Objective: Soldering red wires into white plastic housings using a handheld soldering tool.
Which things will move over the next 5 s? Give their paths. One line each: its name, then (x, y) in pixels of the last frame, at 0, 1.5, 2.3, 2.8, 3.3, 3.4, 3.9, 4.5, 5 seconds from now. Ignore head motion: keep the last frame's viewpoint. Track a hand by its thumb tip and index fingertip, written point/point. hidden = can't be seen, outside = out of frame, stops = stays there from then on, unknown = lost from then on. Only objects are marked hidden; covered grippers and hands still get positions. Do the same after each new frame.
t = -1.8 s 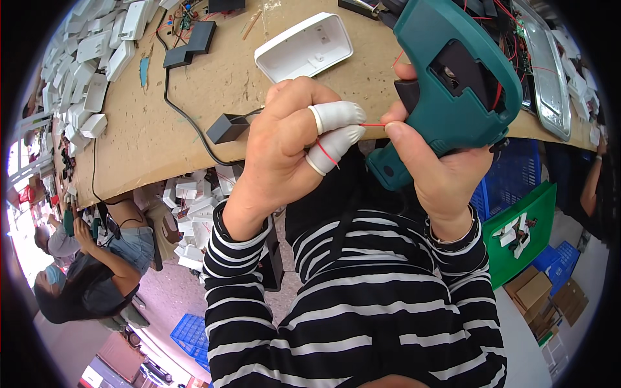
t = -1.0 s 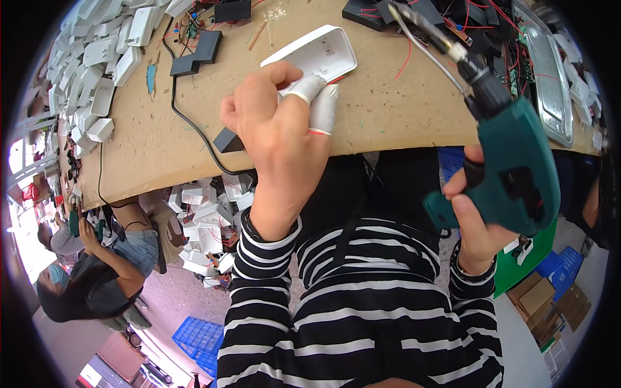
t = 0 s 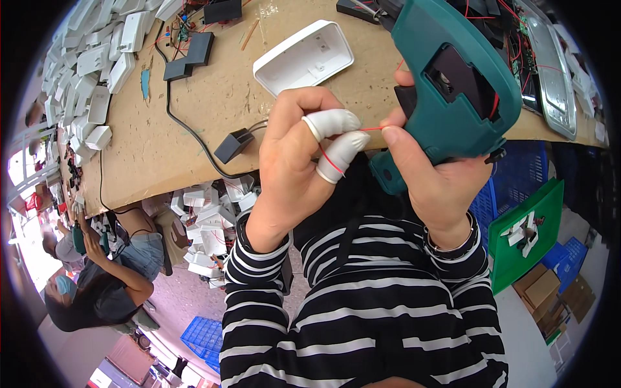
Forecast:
teal soldering gun: (454, 82) (461, 153) (455, 125) (456, 123) (455, 123) (454, 122) (458, 125) (461, 124) (481, 138)
white plastic housing: (304, 58) (313, 47) stops
left hand: (357, 135)/(349, 119) (306, 66)/(297, 55) (302, 66)/(297, 56) (309, 65)/(300, 57) (304, 65)/(295, 58) stops
right hand: (394, 130)/(414, 77) (427, 205)/(437, 147) (429, 180)/(443, 120) (430, 181)/(439, 135) (428, 180)/(434, 140) (428, 180)/(435, 138) (430, 184)/(441, 130) (432, 183)/(446, 129) (446, 195)/(461, 131)

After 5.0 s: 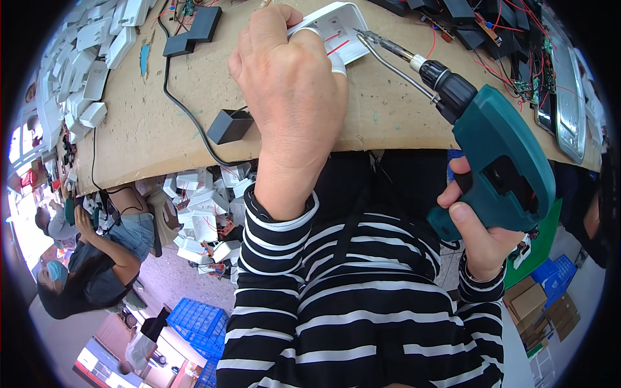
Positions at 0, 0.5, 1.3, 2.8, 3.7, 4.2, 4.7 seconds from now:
teal soldering gun: (499, 153) (519, 164) (521, 167) (493, 152) (470, 119) (468, 122) (468, 125)
white plastic housing: (331, 30) (328, 39) (318, 34) (329, 29) stops
left hand: (320, 52)/(309, 44) (333, 73)/(317, 43) (332, 72)/(329, 47) (315, 45)/(310, 35) (322, 42)/(313, 35) unknown
right hand: (455, 207)/(479, 143) (475, 209)/(502, 151) (476, 212)/(504, 152) (450, 203)/(480, 136) (437, 171)/(456, 116) (438, 171)/(455, 129) (436, 176)/(452, 128)

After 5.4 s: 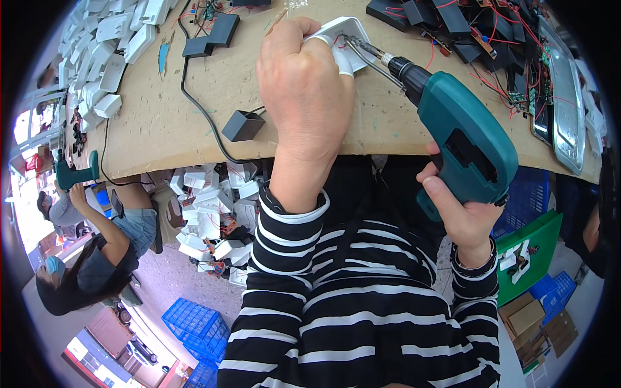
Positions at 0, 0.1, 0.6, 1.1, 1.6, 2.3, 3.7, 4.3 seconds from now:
teal soldering gun: (463, 134) (461, 133) (472, 146) (499, 163) (508, 164) (531, 162) (537, 154) (544, 186)
white plastic housing: (338, 42) (338, 42) (339, 42) (333, 41) (337, 51) (175, 182) hidden hidden
black module with red wires: (244, 125) (244, 125) (244, 126) (235, 125) (255, 118) hidden hidden hidden
white plastic housing: hidden hidden hidden hidden hidden hidden (138, 14) (353, 78)
left hand: (328, 57)/(324, 50) (328, 55)/(324, 48) (330, 56)/(324, 50) (324, 57)/(320, 46) (328, 87)/(308, 38) (182, 200)/(158, 172) (144, 26)/(129, 16) (327, 127)/(311, 48)
right hand: (429, 184)/(447, 134) (429, 182)/(447, 133) (434, 192)/(457, 140) (454, 205)/(485, 149) (471, 202)/(496, 156) (492, 198)/(515, 151) (503, 196)/(519, 138) (508, 225)/(528, 165)

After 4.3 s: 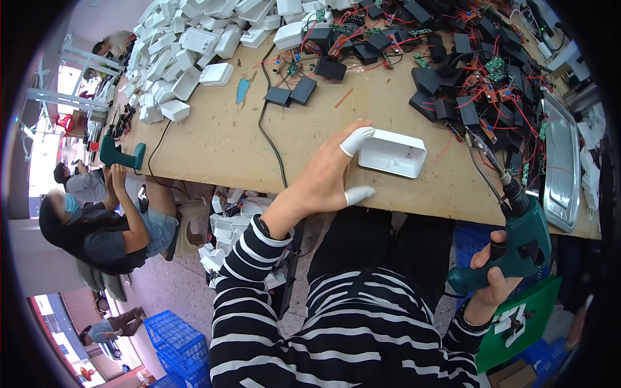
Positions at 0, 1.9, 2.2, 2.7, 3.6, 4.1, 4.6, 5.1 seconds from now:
teal soldering gun: (524, 238) (522, 213) (513, 205) (473, 182) (482, 189) (498, 252) (466, 276) (463, 263)
white plastic housing: (392, 153) (393, 151) (393, 151) (393, 151) (393, 151) (393, 151) (401, 148) (404, 149)
black module with red wires: hidden (201, 99) (210, 116) (311, 166) (326, 171) stops
left hand: (368, 187)/(371, 129) (155, 46)/(157, 34) (193, 75)/(199, 63) (381, 181)/(389, 171) (391, 196)/(401, 187) (391, 180)/(388, 172) (394, 164)/(391, 154) (398, 165)/(390, 157)
right hand: (493, 268)/(513, 224) (496, 251)/(513, 205) (490, 246)/(496, 195) (459, 207)/(460, 162) (450, 216)/(465, 175) (457, 276)/(484, 234) (425, 298)/(447, 263) (421, 287)/(442, 253)

